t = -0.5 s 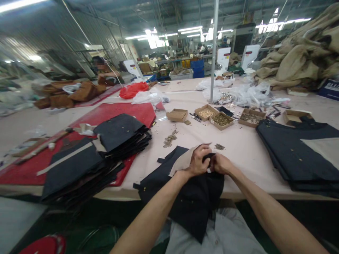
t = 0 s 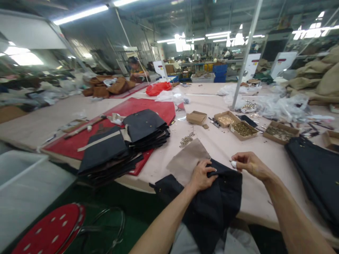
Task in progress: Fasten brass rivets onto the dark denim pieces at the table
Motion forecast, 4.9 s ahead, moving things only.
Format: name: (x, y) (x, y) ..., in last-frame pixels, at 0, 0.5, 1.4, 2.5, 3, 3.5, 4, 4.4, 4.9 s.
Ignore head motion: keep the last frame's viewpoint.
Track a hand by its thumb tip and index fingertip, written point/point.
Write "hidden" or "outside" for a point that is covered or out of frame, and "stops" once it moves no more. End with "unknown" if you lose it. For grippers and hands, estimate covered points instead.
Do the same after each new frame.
dark denim piece with beige pocket lining: (202, 189) (194, 183) (195, 188) (204, 191) (200, 187) (200, 185) (200, 187) stops
small brass buckle: hidden hidden (214, 159) (228, 177) (224, 175) (219, 173) (218, 175) (214, 170) (212, 171)
left hand: (217, 176)/(216, 170) (209, 179)/(208, 172) (211, 175)/(211, 171) (228, 195)/(223, 191) (218, 181)/(215, 177) (219, 176)/(217, 174) (216, 175)/(215, 170) (212, 170)/(210, 166) (211, 170)/(208, 166)
right hand: (232, 164)/(231, 163) (193, 140)/(191, 139) (215, 157)/(215, 158) (229, 170)/(228, 173) (227, 173)/(225, 175) (225, 174)/(222, 173) (225, 178)/(221, 170) (222, 173)/(220, 166) (220, 172)/(222, 168)

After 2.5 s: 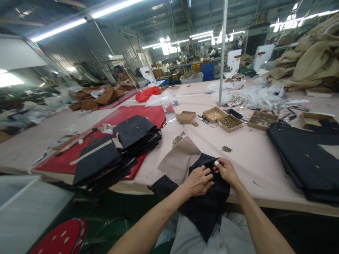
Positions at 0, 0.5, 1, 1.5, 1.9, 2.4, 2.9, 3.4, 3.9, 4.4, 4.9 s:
dark denim piece with beige pocket lining: (194, 185) (191, 181) (190, 180) (191, 181) (191, 182) (191, 183) (190, 184) (191, 176) (190, 183) stops
small brass buckle: (216, 169) (211, 168) (207, 167) (207, 168) (203, 165) (201, 165) (202, 165) (202, 162) (203, 166) stops
left hand: (215, 184)/(211, 182) (207, 173)/(204, 170) (207, 169)/(206, 168) (205, 168)/(204, 164) (201, 164)/(199, 161) (200, 165)/(198, 162) (200, 165)/(198, 162) (202, 162)/(199, 159) (202, 167)/(201, 164) (201, 165)/(200, 163) (201, 164)/(201, 166)
right hand: (215, 162)/(216, 165) (214, 165)/(213, 168) (212, 166)/(210, 166) (212, 170)/(208, 163) (211, 166)/(209, 160) (208, 165)/(210, 161) (222, 168)/(224, 163) (311, 233)/(305, 226) (216, 170)/(216, 168) (206, 167)/(205, 169) (207, 166)/(206, 168)

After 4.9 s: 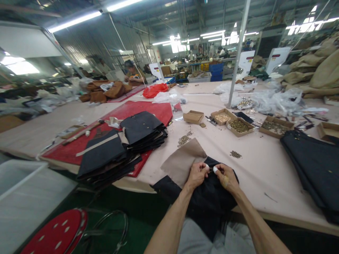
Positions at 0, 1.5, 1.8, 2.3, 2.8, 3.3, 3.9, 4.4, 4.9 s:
small brass buckle: (211, 170) (211, 172) (215, 173) (217, 175) (220, 176) (221, 176) hidden hidden hidden
left hand: (210, 168)/(209, 170) (211, 170)/(211, 172) (214, 171)/(213, 174) (214, 173)/(213, 174) (216, 173)/(215, 174) (218, 176)/(218, 177) (217, 175)/(216, 175) stops
right hand: (216, 171)/(215, 172) (219, 175)/(217, 174) (222, 177)/(218, 175) (221, 175)/(221, 174) (226, 178)/(223, 176) (226, 178)/(223, 176) (227, 180)/(224, 177) (227, 178)/(227, 175) (224, 178)/(224, 174)

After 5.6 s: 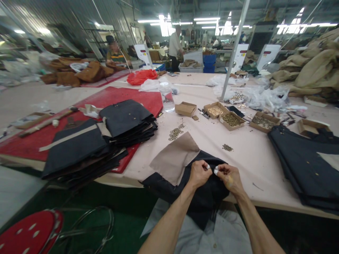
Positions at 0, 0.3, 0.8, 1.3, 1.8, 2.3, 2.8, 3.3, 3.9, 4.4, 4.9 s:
left hand: (209, 170)/(209, 170) (210, 170)/(209, 169) (211, 172)/(210, 169) (211, 172)/(210, 169) (211, 169)/(209, 168) (209, 165)/(208, 163) (208, 162)/(206, 161) (205, 164)/(204, 162) stops
right hand: (216, 172)/(216, 170) (218, 176)/(214, 169) (215, 172)/(215, 172) (215, 172)/(216, 173) (213, 170)/(213, 169) (212, 170)/(212, 166) (211, 170)/(210, 165) (211, 170)/(209, 165) (211, 171)/(209, 166) (212, 171)/(210, 167) (211, 166)/(211, 166)

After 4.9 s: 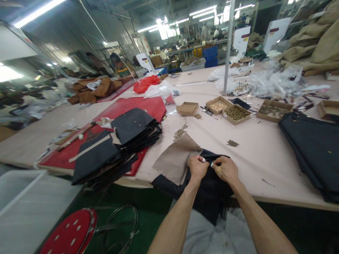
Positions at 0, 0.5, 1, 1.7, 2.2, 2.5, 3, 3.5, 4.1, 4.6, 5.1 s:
small brass buckle: (210, 164) (210, 164) (212, 166) (213, 168) hidden hidden hidden hidden hidden hidden (213, 170)
small brass rivet: hidden hidden hidden (237, 144) (206, 164) (206, 163) hidden hidden hidden hidden hidden
left hand: (207, 164)/(205, 163) (208, 165)/(204, 162) (205, 163)/(201, 161) (206, 166)/(203, 163) (203, 166)/(203, 164) (202, 166)/(204, 164) (203, 166)/(203, 163) (202, 164)/(202, 161) (202, 162)/(201, 161) (208, 182)/(202, 173) (196, 184)/(199, 181)
right hand: (214, 164)/(214, 164) (215, 165)/(214, 164) (242, 144)/(239, 141) (240, 146)/(239, 146) (212, 168)/(209, 167) (212, 167)/(209, 165) (212, 165)/(210, 164) (212, 164)/(209, 163) (210, 164)/(210, 160) (212, 166)/(211, 162) (224, 164)/(218, 159)

